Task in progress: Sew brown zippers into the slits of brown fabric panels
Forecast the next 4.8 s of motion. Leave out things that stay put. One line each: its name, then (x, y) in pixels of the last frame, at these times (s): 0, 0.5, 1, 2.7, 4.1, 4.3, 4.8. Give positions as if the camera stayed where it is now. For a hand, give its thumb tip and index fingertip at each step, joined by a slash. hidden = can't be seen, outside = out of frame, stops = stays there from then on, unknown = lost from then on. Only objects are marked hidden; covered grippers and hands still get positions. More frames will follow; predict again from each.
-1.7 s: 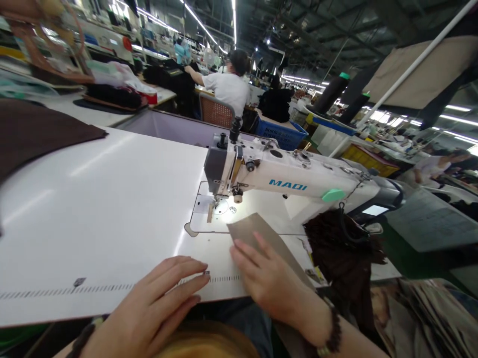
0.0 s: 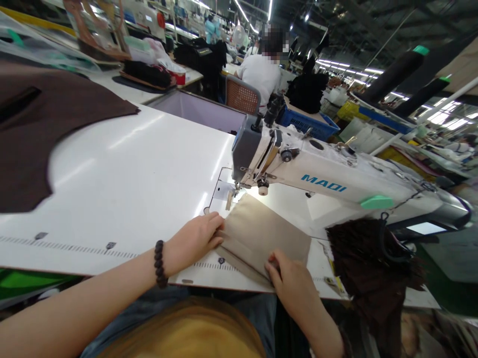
beige pocket lining piece: (265, 237) (259, 258) (254, 244) hidden (259, 236) (259, 236) (251, 242)
left hand: (219, 237)/(220, 238) (229, 220)/(239, 216) (231, 220)/(235, 207) unknown
right hand: (271, 265)/(268, 264) (237, 260)/(237, 239) (236, 233)/(235, 212) (273, 302)/(262, 285) (239, 244)/(233, 249) (240, 225)/(229, 213) (237, 219)/(231, 206)

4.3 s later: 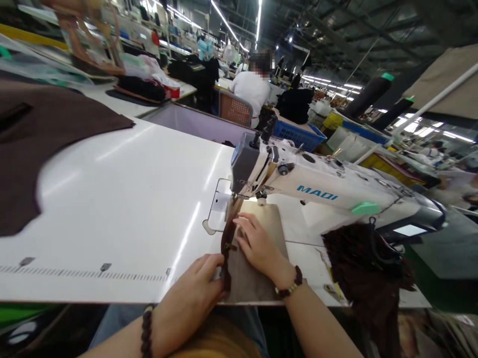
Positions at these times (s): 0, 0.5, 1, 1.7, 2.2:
beige pocket lining piece: (258, 254) (254, 254) (260, 265) (262, 263) (262, 256)
brown zipper: (228, 244) (233, 247) (232, 269) stops
left hand: (223, 282)/(225, 289) (227, 288)/(227, 292) (225, 330)/(224, 335) (219, 306)/(230, 311) (228, 232)/(233, 225)
right hand: (240, 237)/(229, 225) (237, 231)/(230, 217) (239, 249)/(228, 234) stops

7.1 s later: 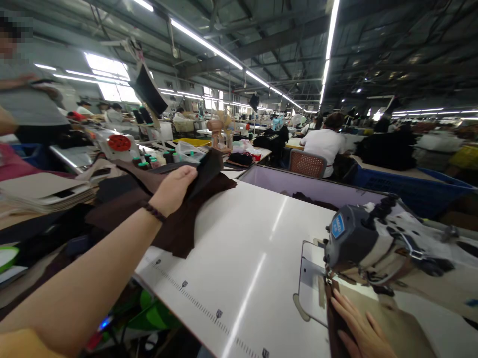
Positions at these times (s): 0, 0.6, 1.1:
brown fabric panel with slit: (183, 184) (248, 285) (276, 261)
left hand: (200, 173)/(199, 179) outside (334, 309)/(341, 302)

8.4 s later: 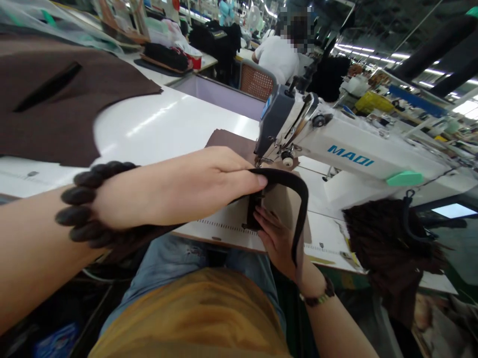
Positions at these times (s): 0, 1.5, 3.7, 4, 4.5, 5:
beige pocket lining piece: (280, 207) hidden (297, 197) stops
brown zipper: (255, 209) hidden (257, 193) stops
brown fabric panel with slit: (228, 174) hidden (241, 212) (241, 210) (239, 208) (240, 204)

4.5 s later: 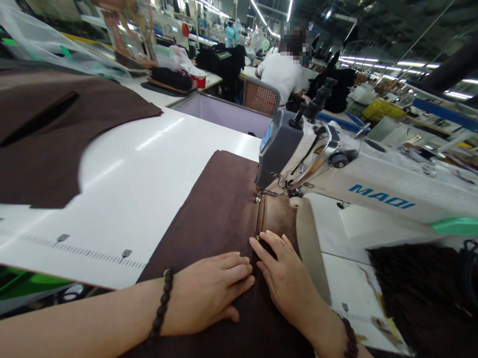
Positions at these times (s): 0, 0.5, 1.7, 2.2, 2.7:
beige pocket lining piece: (311, 244) (312, 239) (309, 224) (308, 220) (307, 216)
brown zipper: (259, 229) (262, 230) (261, 217) (261, 210) (261, 206)
brown fabric panel with slit: (239, 254) (240, 248) (238, 230) (236, 219) (235, 209)
left hand: (247, 323)/(257, 281) (255, 320)/(259, 281) (250, 261)/(258, 240) (251, 241)/(259, 225) (252, 230)/(257, 223)
right hand: (267, 259)/(252, 240) (270, 257)/(253, 240) (266, 227)/(261, 210) (265, 214)/(261, 200) (265, 208)/(260, 204)

